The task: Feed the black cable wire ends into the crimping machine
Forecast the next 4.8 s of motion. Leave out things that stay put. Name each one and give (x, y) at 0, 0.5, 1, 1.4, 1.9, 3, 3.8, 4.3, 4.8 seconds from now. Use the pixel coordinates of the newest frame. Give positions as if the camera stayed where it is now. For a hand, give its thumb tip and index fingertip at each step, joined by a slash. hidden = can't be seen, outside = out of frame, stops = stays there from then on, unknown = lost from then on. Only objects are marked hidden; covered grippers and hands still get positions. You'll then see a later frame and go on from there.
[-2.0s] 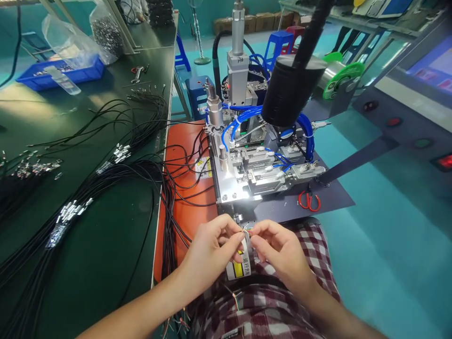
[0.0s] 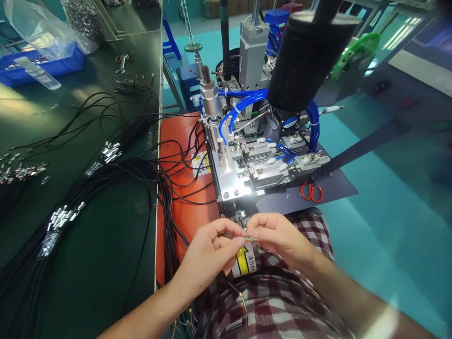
black cable with stripped wire ends: (246, 237) (242, 231) (243, 230) (238, 221) (242, 214) stops
left hand: (249, 235)/(243, 237) (246, 228)/(239, 235) (243, 233)/(243, 237) (231, 223)/(240, 222) (232, 225)/(244, 216) (230, 223)/(240, 219) stops
right hand: (247, 232)/(251, 239) (245, 227)/(245, 232) (244, 225)/(251, 236) (245, 213)/(251, 222) (247, 209)/(252, 217) stops

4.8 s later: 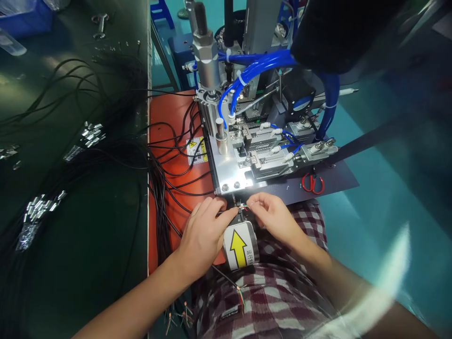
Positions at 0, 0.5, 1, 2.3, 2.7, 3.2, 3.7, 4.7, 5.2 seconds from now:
black cable with stripped wire ends: (239, 209) (238, 208) (239, 210) (239, 207) (230, 208) (217, 214) hidden hidden hidden
black cable with stripped wire ends: (227, 277) (227, 277) (227, 277) (227, 277) (227, 277) (227, 277) (227, 277) (248, 222) (245, 222)
left hand: (226, 218)/(238, 210) (226, 218)/(237, 211) (226, 219)/(237, 211) (226, 223)/(236, 209) (212, 224)/(226, 213) (202, 243)/(210, 219) (197, 224)/(209, 211) (249, 227)/(251, 230) (247, 229)/(243, 232)
right hand: (247, 202)/(249, 209) (247, 203)/(246, 209) (249, 209)/(250, 212) (244, 201)/(249, 209) (244, 204)/(250, 212) (257, 200)/(251, 210) (284, 223)/(283, 233) (265, 221)/(262, 226) (253, 222)/(255, 225)

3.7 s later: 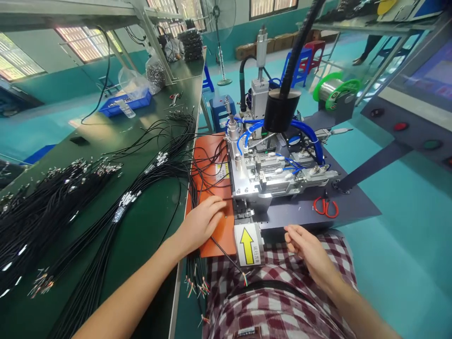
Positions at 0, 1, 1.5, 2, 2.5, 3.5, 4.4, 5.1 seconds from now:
black cable with stripped wire ends: (225, 253) (254, 215) (252, 215) (252, 217) (252, 219) stops
left hand: (219, 213)/(228, 207) (254, 216)/(255, 220) (252, 219)/(250, 222) (255, 216)/(253, 220) (253, 216)/(248, 223) (253, 216)/(250, 221) (254, 218)/(250, 223) (250, 214)/(247, 219)
right hand: (286, 225)/(288, 237) (264, 212)/(264, 219) (256, 212)/(259, 218) (254, 218)/(259, 225) (253, 220)/(253, 225) (251, 215)/(254, 221) (252, 217)/(255, 223) (252, 219)/(255, 225)

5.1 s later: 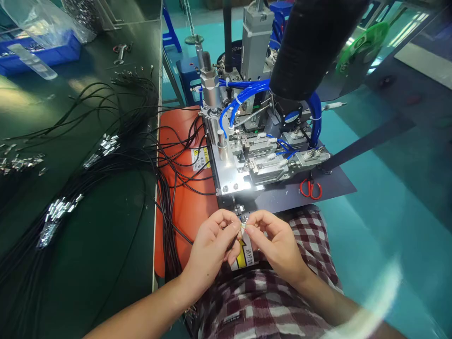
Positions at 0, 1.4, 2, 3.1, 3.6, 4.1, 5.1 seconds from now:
black cable with stripped wire ends: (242, 227) (244, 226) (244, 227) (245, 226) (242, 219) (241, 209) (241, 208)
left hand: (243, 221)/(238, 228) (246, 223)/(242, 229) (248, 222)/(244, 231) (246, 230)/(245, 235) (237, 222)/(241, 221) (229, 220)/(240, 215) (227, 219)/(240, 210)
right hand: (245, 227)/(249, 232) (246, 225)/(251, 231) (245, 225)/(249, 233) (247, 224)/(252, 235) (251, 211)/(256, 222) (246, 205)/(250, 213) (247, 206)/(248, 211)

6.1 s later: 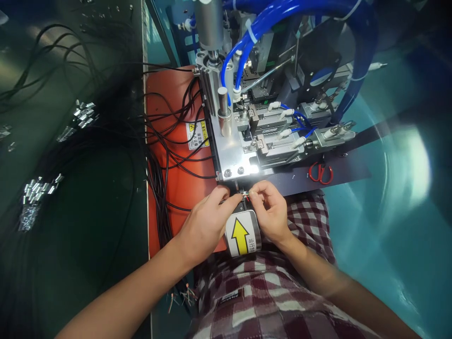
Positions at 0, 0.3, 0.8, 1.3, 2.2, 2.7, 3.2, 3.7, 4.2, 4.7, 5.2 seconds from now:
right hand: (252, 192)/(252, 198) (251, 192)/(252, 198) (253, 189)/(253, 194) (247, 189)/(255, 201) (249, 192)/(250, 197) (253, 185)/(250, 194) (248, 188)/(249, 195) (243, 187)/(244, 194) (242, 190)/(244, 196) (248, 191)/(249, 196) (253, 189)/(255, 198)

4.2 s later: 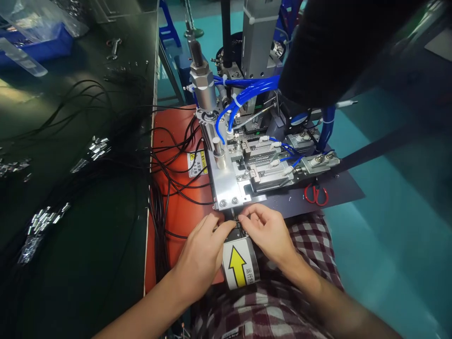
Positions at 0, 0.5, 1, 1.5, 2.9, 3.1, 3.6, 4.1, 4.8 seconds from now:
black cable with stripped wire ends: (237, 222) (238, 222) (239, 224) (240, 222) (240, 220) (240, 221) (242, 220) (241, 220) (223, 229)
left hand: (221, 232)/(236, 225) (224, 231)/(237, 225) (223, 232)/(237, 225) (223, 232)/(239, 223) (229, 239)/(238, 224) (228, 237)/(238, 223) (229, 236)/(240, 222) (231, 236)/(242, 223) (208, 260)/(216, 231)
right hand: (240, 216)/(242, 222) (246, 217)/(247, 222) (250, 216)/(252, 224) (252, 223)/(249, 229) (243, 214)/(248, 223) (244, 214)/(249, 227) (246, 211)/(249, 224) (247, 214)/(250, 225) (271, 210)/(258, 216)

